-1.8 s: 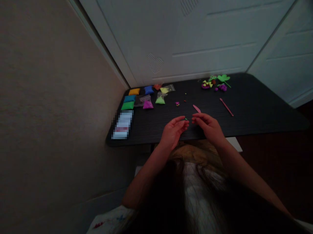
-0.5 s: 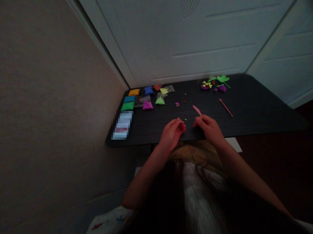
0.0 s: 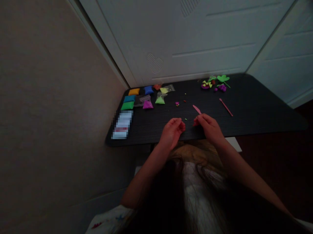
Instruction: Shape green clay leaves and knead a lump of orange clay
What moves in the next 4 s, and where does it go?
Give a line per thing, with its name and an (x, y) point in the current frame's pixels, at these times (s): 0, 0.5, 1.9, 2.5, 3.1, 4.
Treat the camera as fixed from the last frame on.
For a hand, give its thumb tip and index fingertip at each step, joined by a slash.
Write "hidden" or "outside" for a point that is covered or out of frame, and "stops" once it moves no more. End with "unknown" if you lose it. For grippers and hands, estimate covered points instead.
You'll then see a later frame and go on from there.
right hand: (198, 117)/(195, 122) (195, 120)/(195, 118) (196, 120)/(195, 121) (196, 119)/(193, 119) (192, 123)/(196, 123) (195, 121)/(194, 122)

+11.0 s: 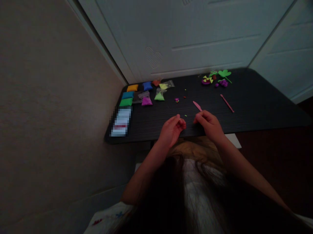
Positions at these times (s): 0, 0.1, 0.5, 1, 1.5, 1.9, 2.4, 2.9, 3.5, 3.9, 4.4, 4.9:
tiny green clay piece: hidden hidden hidden (196, 115) (194, 115) (193, 115) (191, 119) (190, 122) hidden hidden hidden (190, 121)
left hand: (179, 116)/(182, 122) (180, 116)/(182, 121) (182, 119)/(182, 121) (186, 122)/(185, 119) (185, 119)/(184, 121) (183, 118)/(186, 118) (181, 118)/(184, 118) stops
right hand: (197, 116)/(196, 122) (197, 116)/(197, 121) (196, 117)/(197, 118) (196, 118)/(195, 116) (195, 118)/(196, 119) (196, 117)/(193, 117) (192, 123)/(191, 122) (198, 126)/(193, 120) (195, 128)/(191, 121) (194, 131)/(189, 124) (193, 131)/(188, 124) (195, 129)/(191, 119)

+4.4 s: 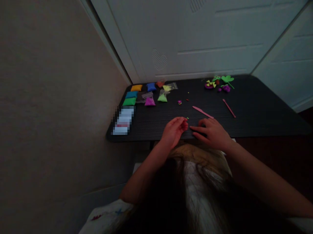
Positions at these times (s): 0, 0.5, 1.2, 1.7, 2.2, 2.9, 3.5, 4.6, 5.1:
right hand: (195, 134)/(190, 126) (196, 132)/(193, 122) (194, 124)/(194, 125) (201, 124)/(194, 122) (197, 130)/(193, 125) stops

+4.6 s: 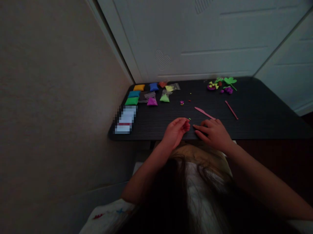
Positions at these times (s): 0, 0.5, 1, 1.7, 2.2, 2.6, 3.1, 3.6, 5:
right hand: (197, 132)/(193, 125) (198, 131)/(195, 125) (198, 130)/(196, 124) (197, 133)/(193, 126) (199, 128)/(197, 121) (198, 125)/(198, 124) (200, 122)/(200, 123) (200, 128)/(199, 120) (198, 121)/(193, 118)

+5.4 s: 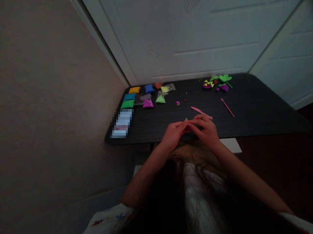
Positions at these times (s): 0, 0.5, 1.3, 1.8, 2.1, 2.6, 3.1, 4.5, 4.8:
tiny green clay piece: (187, 122) hidden hidden (195, 124) (195, 124) hidden hidden hidden hidden
left hand: (188, 121)/(193, 125) (180, 118)/(185, 122) stops
right hand: (191, 125)/(188, 122) (193, 128)/(197, 128) (196, 136)/(192, 127) (197, 134)/(195, 125) (197, 134)/(195, 125) (197, 136)/(193, 128) (197, 137)/(192, 129) stops

